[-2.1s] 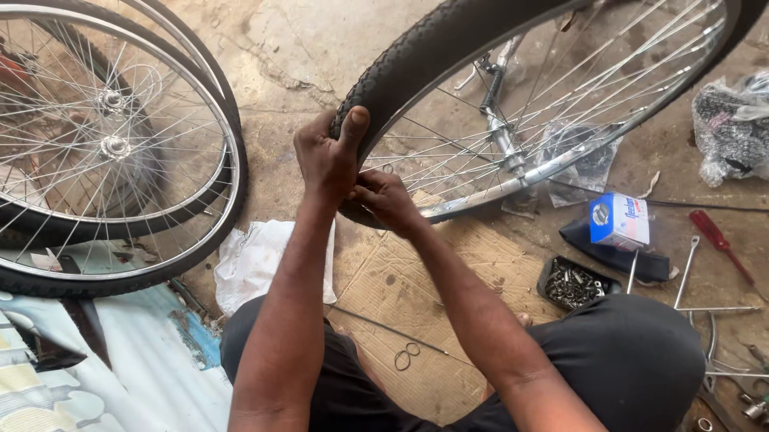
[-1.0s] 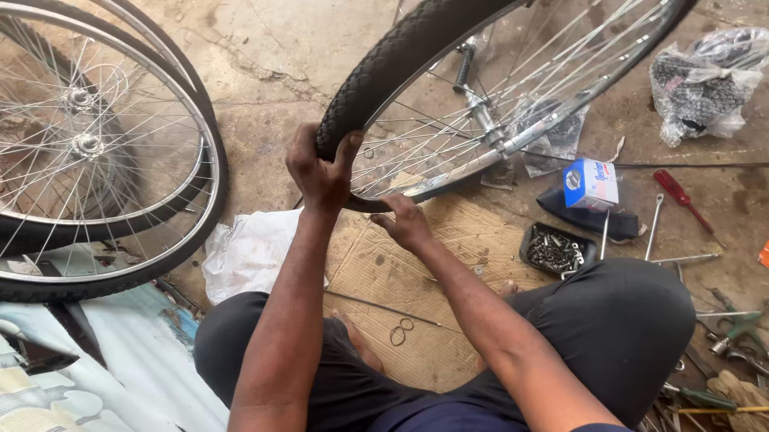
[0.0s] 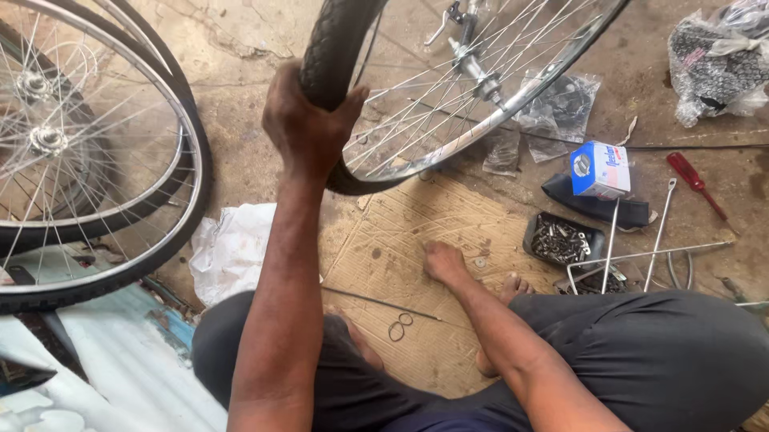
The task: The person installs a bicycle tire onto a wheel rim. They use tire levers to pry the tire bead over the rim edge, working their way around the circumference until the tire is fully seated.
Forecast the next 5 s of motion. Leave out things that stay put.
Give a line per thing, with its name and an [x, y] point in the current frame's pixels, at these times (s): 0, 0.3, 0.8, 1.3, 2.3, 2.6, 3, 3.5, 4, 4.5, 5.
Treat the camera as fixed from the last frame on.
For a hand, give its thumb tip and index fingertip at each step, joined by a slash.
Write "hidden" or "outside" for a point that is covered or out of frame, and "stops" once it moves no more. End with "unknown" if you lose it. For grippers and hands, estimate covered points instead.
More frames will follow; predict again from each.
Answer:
bicycle wheel with black tire: [473, 70] [459, 50] [445, 51] [430, 44] [426, 44] [442, 65] [453, 65] [448, 60] [438, 70] [512, 41] [524, 57]
bent metal tire lever: [427, 247] [418, 225] [387, 217] [378, 218] [383, 188] [373, 189] [356, 189] [400, 186] [394, 209] [418, 238] [418, 238]
left hand: [360, 85]/[319, 77] [368, 82]/[327, 55] [352, 79]/[322, 56] [360, 67]/[325, 43] [354, 60]/[326, 44] [391, 78]/[350, 55] [383, 109]/[350, 75] [397, 91]/[370, 79] [335, 123]/[308, 84] [402, 29]/outside [413, 105]/[414, 55]
right hand: [426, 250]/[428, 248] [419, 208]/[416, 205] [383, 212]/[379, 212] [376, 217]/[372, 216] [395, 205]/[392, 205] [395, 198]/[399, 195] [363, 190]/[359, 184] [391, 198]/[393, 199] [390, 208]/[397, 203] [433, 40]/[418, 24] [432, 30]/[421, 45]

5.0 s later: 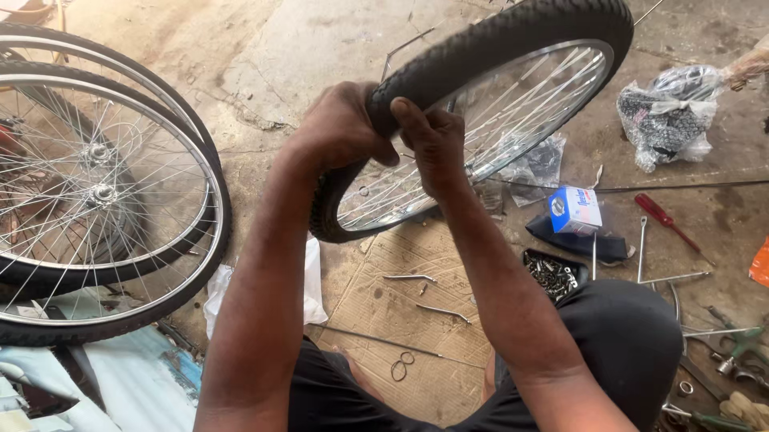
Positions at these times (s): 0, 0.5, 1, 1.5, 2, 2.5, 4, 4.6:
bicycle wheel with black tire: [471, 126] [447, 130] [438, 148] [423, 143] [420, 137] [415, 133] [407, 124] [412, 129]
bent metal tire lever: [411, 277] [411, 277] [411, 277] [393, 271] [314, 189] [301, 201] [327, 213] [304, 240]
left hand: [390, 162]/[390, 126] [341, 163]/[298, 140] [316, 162]/[300, 152] [313, 161]/[284, 142] [298, 171]/[280, 160] [303, 182]/[290, 160] [305, 151]/[287, 161] [308, 138]/[295, 159]
right hand: [400, 109]/[395, 119] [339, 195]/[346, 179] [368, 208]/[368, 205] [397, 279]/[394, 273] [323, 201]/[309, 190] [310, 224]/[297, 222] [344, 225]/[340, 231] [291, 258]/[290, 264]

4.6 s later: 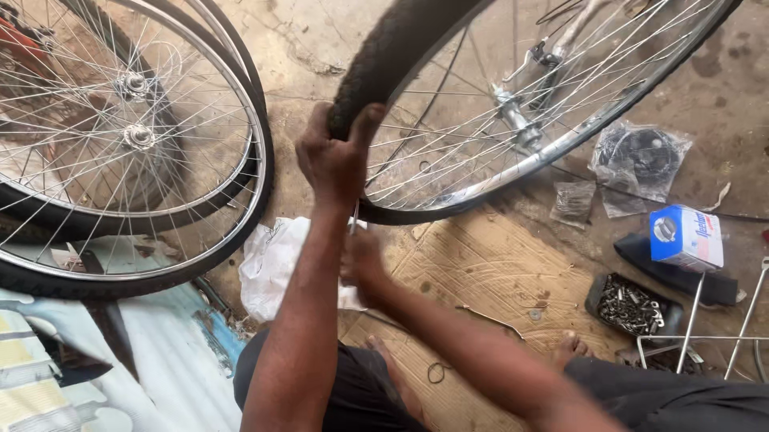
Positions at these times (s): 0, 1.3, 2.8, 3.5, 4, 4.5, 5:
bicycle wheel with black tire: [519, 110] [552, 90] [539, 79] [538, 82] [535, 114] [535, 112] [536, 108]
bent metal tire lever: [354, 223] [393, 213] hidden [417, 206] [408, 198] [402, 198] [398, 201]
left hand: [380, 109]/[356, 129] [373, 147]/[356, 148] [383, 140]/[370, 150] [397, 139]/[375, 150] [377, 156]/[372, 153] [381, 155]/[371, 162] [370, 151]/[370, 152]
right hand: [336, 236]/[333, 243] [389, 224]/[382, 226] [338, 217]/[334, 220] [432, 219]/[424, 213] [426, 204]/[421, 206] [429, 197]/[426, 202] [409, 214]/[409, 211]

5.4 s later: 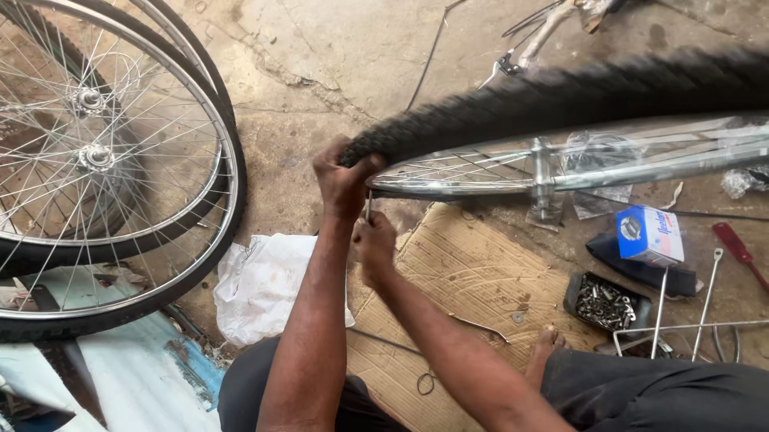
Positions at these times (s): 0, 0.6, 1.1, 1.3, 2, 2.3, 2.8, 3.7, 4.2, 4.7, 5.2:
bicycle wheel with black tire: [543, 158] [579, 118] [564, 93] [560, 96] [553, 115] [557, 113] [551, 112] [554, 122] [552, 121] [540, 82] [557, 108]
bent metal tire lever: [368, 210] [387, 212] [405, 214] [410, 215] [407, 195] [400, 198] [408, 202] [420, 208] [409, 205] [415, 248] [420, 286]
left hand: [378, 156]/[371, 160] [409, 153]/[400, 148] [420, 126]/[395, 141] [415, 122]/[389, 131] [405, 137]/[386, 147] [403, 128]/[388, 146] [420, 139]/[400, 154] [410, 149]/[391, 162] [424, 144]/[400, 161] [437, 125]/[407, 136] [440, 139]/[408, 140]
right hand: [356, 217]/[351, 220] [349, 214]/[344, 207] [392, 256]/[382, 250] [416, 230]/[407, 216] [429, 194]/[431, 204] [411, 209]/[408, 214] [361, 211]/[352, 218] [443, 217]/[430, 209] [430, 210]/[433, 215] [361, 242]/[366, 241] [476, 230]/[493, 215]

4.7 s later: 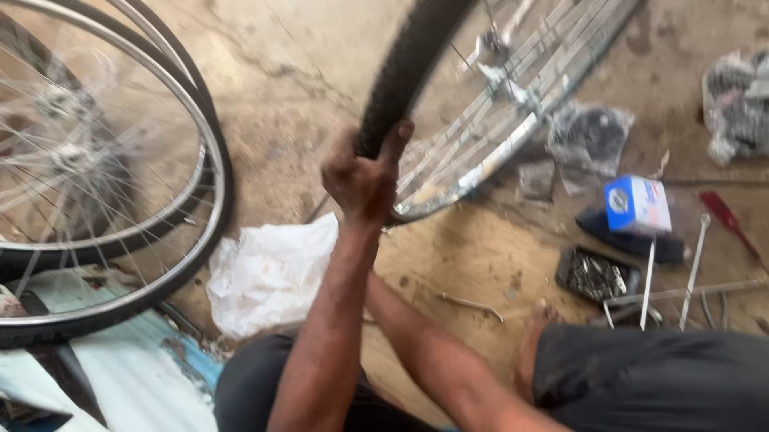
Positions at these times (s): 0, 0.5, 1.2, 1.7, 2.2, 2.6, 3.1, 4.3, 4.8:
bicycle wheel with black tire: [507, 84] [525, 109] [536, 85] [506, 140] [530, 150] [525, 164] [486, 153] [482, 192] [457, 178]
bent metal tire lever: [396, 258] [401, 291] stops
small metal valve nut: hidden hidden hidden [501, 244] [513, 249] [462, 271] hidden hidden hidden
left hand: [409, 131]/[381, 143] [414, 144]/[381, 147] [409, 154]/[378, 154] [393, 145]/[349, 138] [421, 133]/[384, 99] [418, 131]/[375, 113] [345, 170]/[307, 166] [356, 236]/[303, 199] [343, 157]/[296, 145]
right hand: [348, 250]/[352, 248] [461, 231]/[477, 216] [477, 224]/[475, 219] [513, 218]/[502, 224] [539, 229]/[516, 234] [456, 273]/[453, 263] [458, 264]/[457, 269] [496, 155]/[492, 139] [396, 209]/[392, 218]

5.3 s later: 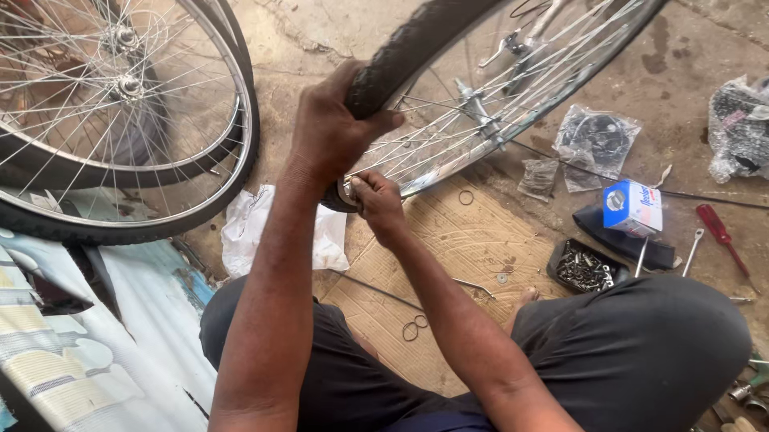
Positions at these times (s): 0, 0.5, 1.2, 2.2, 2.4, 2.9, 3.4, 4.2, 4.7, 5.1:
bicycle wheel with black tire: [477, 106] [477, 108] [480, 108] [483, 80] [481, 82] [485, 77] [498, 76] stops
small metal valve nut: hidden hidden hidden hidden hidden [411, 189] [437, 173] hidden hidden hidden
left hand: [400, 117]/[378, 86] [402, 110]/[378, 76] [398, 101]/[372, 72] [400, 96]/[371, 71] [401, 99]/[373, 77] [410, 109]/[384, 72] [419, 95]/[393, 66] [421, 93]/[392, 70] [417, 94]/[387, 68] [418, 95]/[391, 76]
right hand: [355, 181]/[349, 185] [352, 191]/[347, 187] [353, 202]/[353, 187] [364, 173]/[360, 179] [360, 174]/[360, 179] [414, 189]/[407, 185] [435, 178]/[431, 176] [383, 162]/[388, 163] [373, 163]/[375, 166] [372, 166]/[374, 181]

